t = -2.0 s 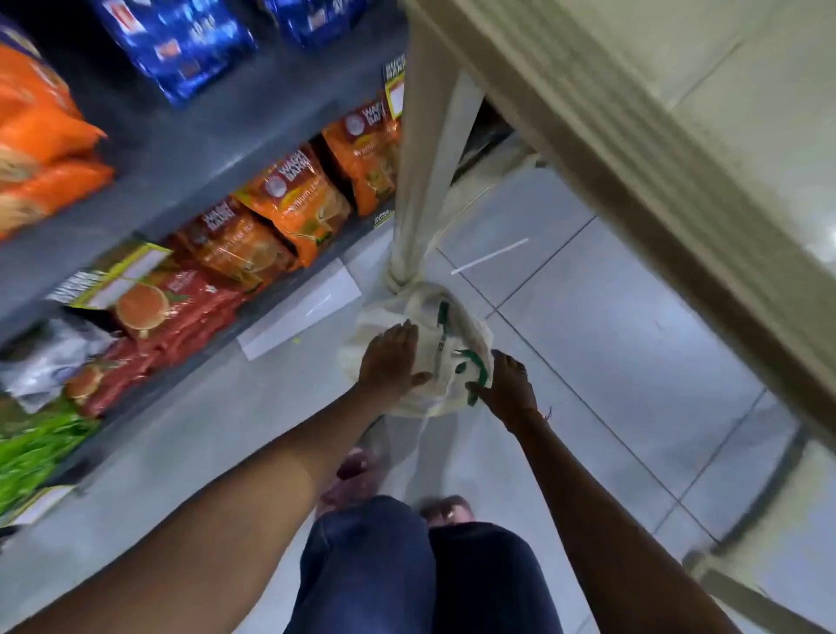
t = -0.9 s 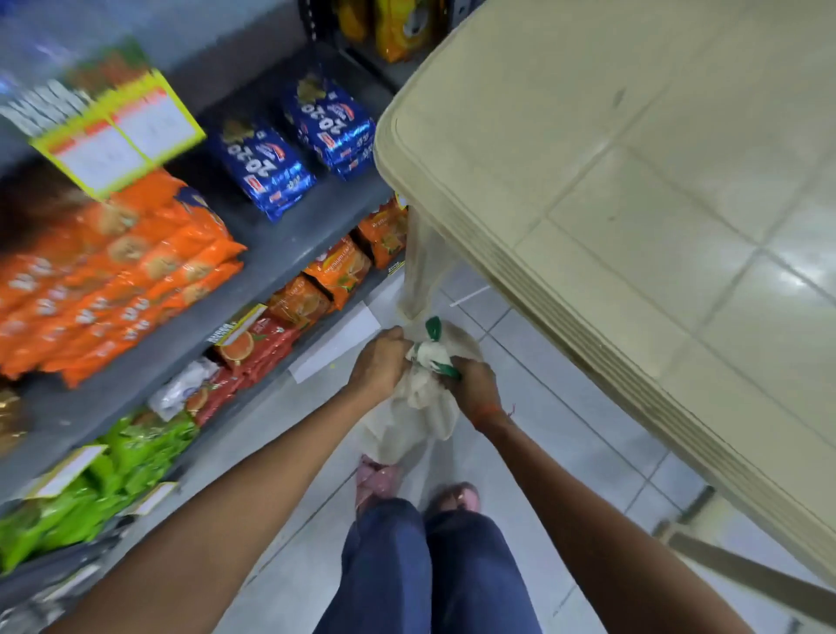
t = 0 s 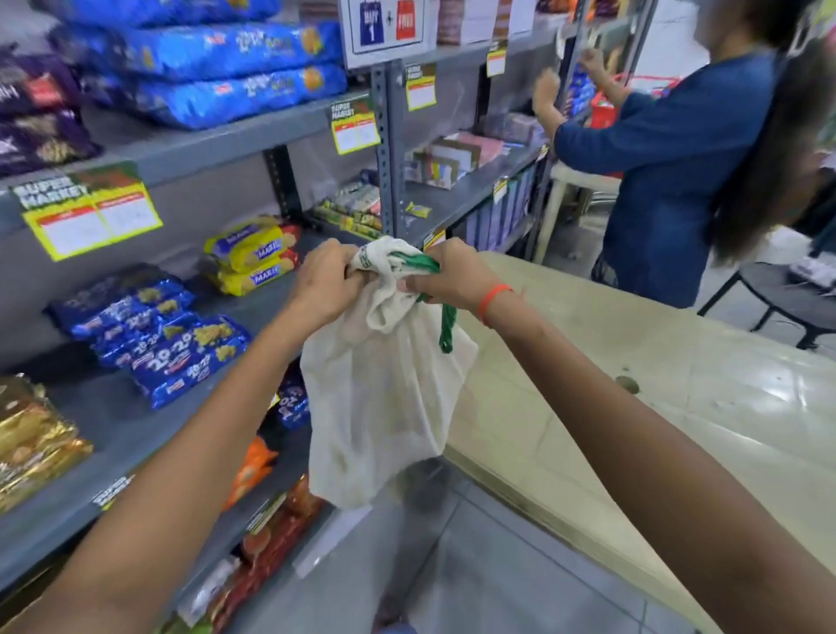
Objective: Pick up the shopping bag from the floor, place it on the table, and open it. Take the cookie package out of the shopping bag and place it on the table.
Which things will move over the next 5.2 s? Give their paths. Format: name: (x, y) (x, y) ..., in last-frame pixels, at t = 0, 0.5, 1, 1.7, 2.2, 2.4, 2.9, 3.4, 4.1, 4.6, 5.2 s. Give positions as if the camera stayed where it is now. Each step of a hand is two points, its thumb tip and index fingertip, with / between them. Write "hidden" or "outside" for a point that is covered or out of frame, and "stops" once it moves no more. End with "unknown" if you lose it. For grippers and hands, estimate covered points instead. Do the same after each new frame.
white cloth bag with green drawstrings: (381, 382) (440, 312) (450, 341) (452, 337) (452, 340) (454, 341) (455, 335) (450, 347) stops
left hand: (373, 269)/(357, 280) (438, 233)/(440, 234) (437, 322)/(446, 314) (467, 317)/(465, 316) (429, 321)/(422, 314) (466, 325)/(463, 310) (450, 308)/(446, 303) (399, 326)/(414, 295) (392, 355)/(420, 306) (431, 338)/(447, 295) (431, 341)/(438, 304)
right hand: (401, 285)/(421, 290) (469, 248)/(480, 254) (479, 344)/(476, 337) (477, 325)/(479, 321) (516, 338)/(517, 334) (481, 336)/(486, 329) (507, 320)/(514, 315) (487, 356)/(509, 314) (485, 342)/(500, 312) (475, 337)/(479, 320) (461, 315)/(477, 310)

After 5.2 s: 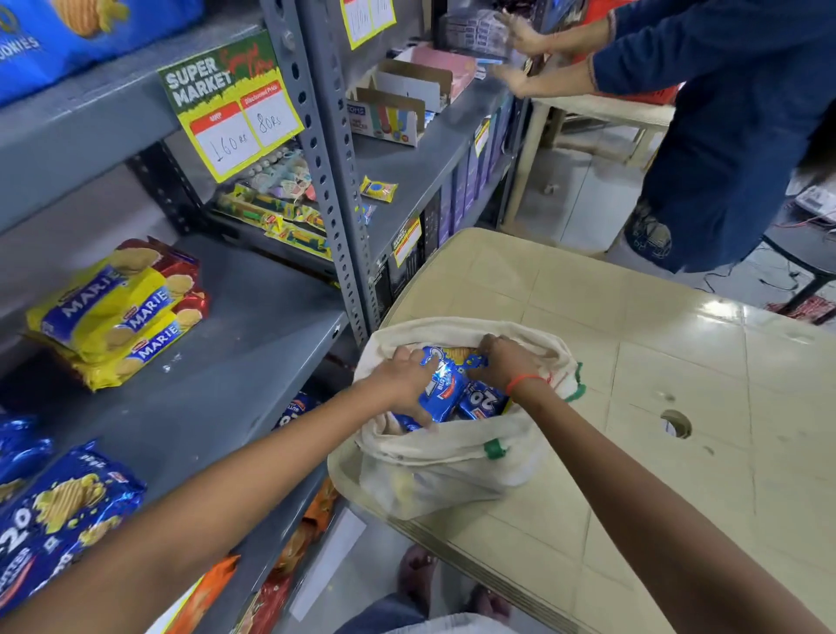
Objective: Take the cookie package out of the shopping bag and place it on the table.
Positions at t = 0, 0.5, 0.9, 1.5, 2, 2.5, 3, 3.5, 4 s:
blue 20-20 cookie pack: (435, 383) (427, 373) (423, 381) (525, 377) (631, 410) (627, 421) stops
yellow Marie biscuit pack: hidden hidden hidden (424, 403) (424, 403) (424, 403) (408, 410) (408, 418) (464, 338)
left hand: (429, 421)/(429, 352) (431, 353)/(401, 357) (429, 367)/(393, 371) (519, 373)/(508, 374) (616, 431)/(628, 406) (580, 390)/(588, 380) (419, 437)/(378, 412) (381, 409)/(387, 409) (451, 335)/(442, 323)
right hand: (466, 370)/(484, 352) (439, 363)/(435, 372) (430, 440)/(441, 392) (559, 391)/(554, 382) (657, 438)/(654, 418) (610, 388)/(615, 365) (416, 413)/(421, 380) (417, 454)/(420, 403) (477, 342)/(485, 332)

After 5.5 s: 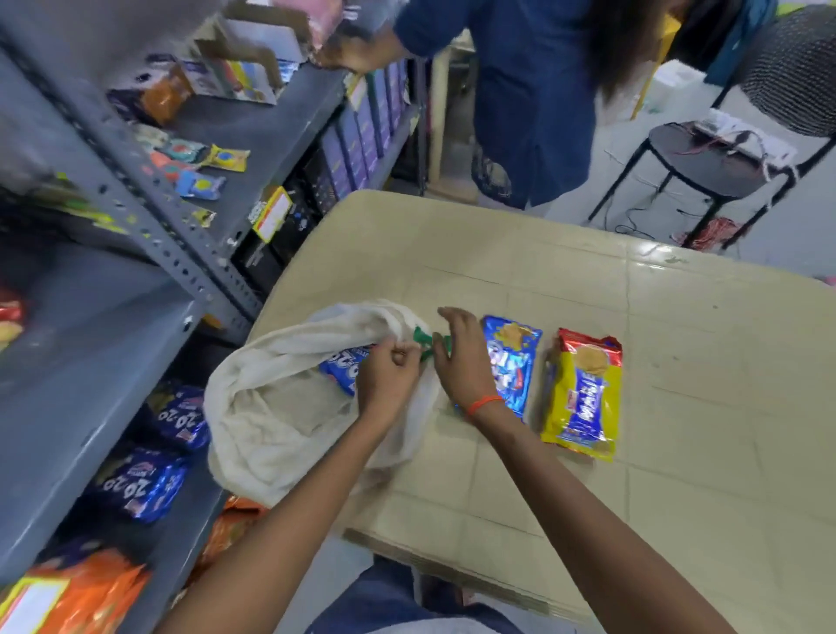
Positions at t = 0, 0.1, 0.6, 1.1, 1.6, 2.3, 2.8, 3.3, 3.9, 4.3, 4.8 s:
white cloth bag with green drawstrings: (313, 399) (313, 399) (313, 399) (359, 407) (337, 412) (322, 406) (336, 396) (329, 399) stops
yellow Marie biscuit pack: hidden hidden hidden (416, 395) (395, 359) (329, 366) (308, 434) (472, 480) (468, 506) stops
left hand: (404, 348)/(406, 357) (348, 356)/(350, 362) (373, 430)/(358, 413) (410, 390)/(407, 397) (415, 366)/(389, 367) (344, 322)/(325, 307) (325, 382)/(329, 392) (470, 433)/(470, 435) (436, 414)/(436, 409) (333, 360)/(329, 355) (320, 335)/(300, 329)
right hand: (434, 341)/(434, 320) (373, 348)/(367, 335) (377, 419)/(391, 354) (421, 387)/(461, 354) (399, 397)/(421, 361) (370, 390)/(399, 359) (403, 351)/(420, 352) (500, 457)/(497, 452) (463, 427)/(477, 402) (367, 379)/(359, 382) (353, 370)/(380, 357)

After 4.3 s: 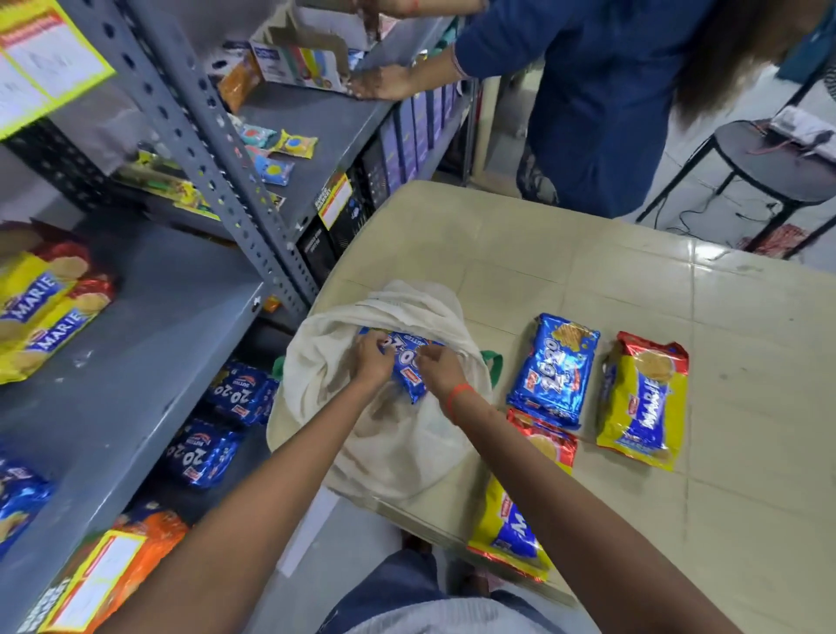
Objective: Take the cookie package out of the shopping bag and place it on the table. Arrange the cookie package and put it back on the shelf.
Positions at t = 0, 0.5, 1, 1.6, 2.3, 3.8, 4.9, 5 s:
yellow Marie biscuit pack: (522, 497) (522, 497) (522, 497) (522, 497) (522, 497) (640, 383) stops
blue 20-20 cookie pack: (405, 361) (397, 348) (384, 354) (534, 479) (651, 557) (637, 540) (559, 360) (568, 354)
left hand: (389, 348)/(383, 342) (376, 322)/(356, 315) (374, 340)/(378, 349) (504, 430)/(498, 433) (619, 532)/(620, 505) (612, 381)/(610, 381) (536, 346)/(537, 348) (545, 343)/(549, 344)
right hand: (423, 368)/(414, 371) (408, 359)/(432, 347) (400, 326)/(417, 348) (525, 417)/(529, 434) (664, 527)/(673, 515) (703, 403)/(707, 398) (581, 361)/(602, 345) (580, 353)/(605, 339)

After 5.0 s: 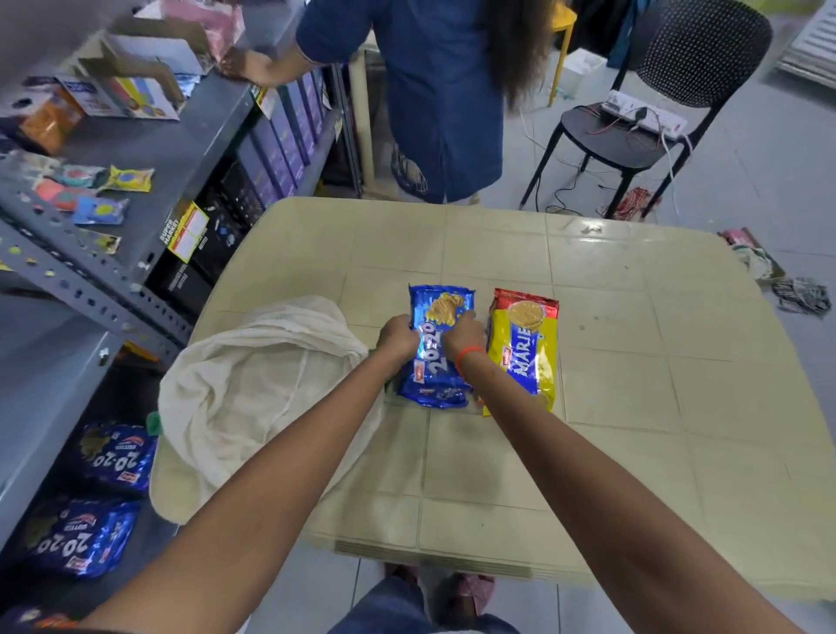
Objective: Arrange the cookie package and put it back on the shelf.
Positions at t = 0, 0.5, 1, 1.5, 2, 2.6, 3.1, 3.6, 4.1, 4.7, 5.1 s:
blue 20-20 cookie pack: (434, 391) (434, 391) (444, 381) (307, 360) outside outside outside stops
yellow Marie biscuit pack: (522, 405) (522, 405) (522, 405) (522, 405) (522, 405) (522, 405) (522, 405) (522, 405) (527, 407) (494, 397) (312, 382)
yellow Marie biscuit pack: (524, 346) (524, 346) (524, 346) (524, 346) (524, 346) (524, 346) (524, 346) (524, 346) (514, 354) (482, 349) (296, 338)
blue 20-20 cookie pack: (438, 337) (435, 345) (434, 350) (291, 319) outside outside outside stops
left hand: (418, 332)/(424, 332) (408, 330)/(400, 332) (421, 364)/(431, 380) (248, 350)/(254, 352) outside outside outside (445, 381)/(428, 398) (508, 368)/(526, 390) (479, 367)/(476, 376) (232, 380)/(263, 388)
right hand: (449, 335)/(472, 317) (443, 323)/(459, 300) (419, 312)/(451, 317) (276, 283)/(327, 294) outside outside outside (417, 314)/(449, 294) (511, 307)/(515, 305) (476, 297)/(489, 309) (268, 295)/(314, 301)

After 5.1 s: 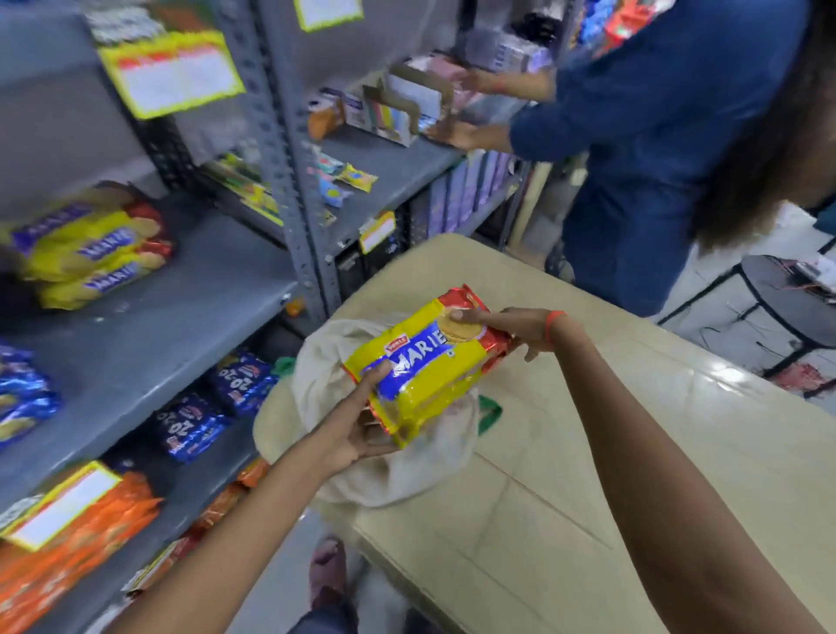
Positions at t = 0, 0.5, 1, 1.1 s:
yellow Marie biscuit pack: (438, 399) (157, 340) (146, 300) (143, 297)
yellow Marie biscuit pack: (423, 353) (130, 289) (121, 266) (119, 266)
left hand: (382, 365)/(393, 383) (79, 295)/(119, 324) (84, 275)/(106, 303) (82, 277)/(107, 305)
right hand: (441, 310)/(460, 330) (164, 247)/(214, 284) (159, 240)/(196, 268) (167, 233)/(197, 262)

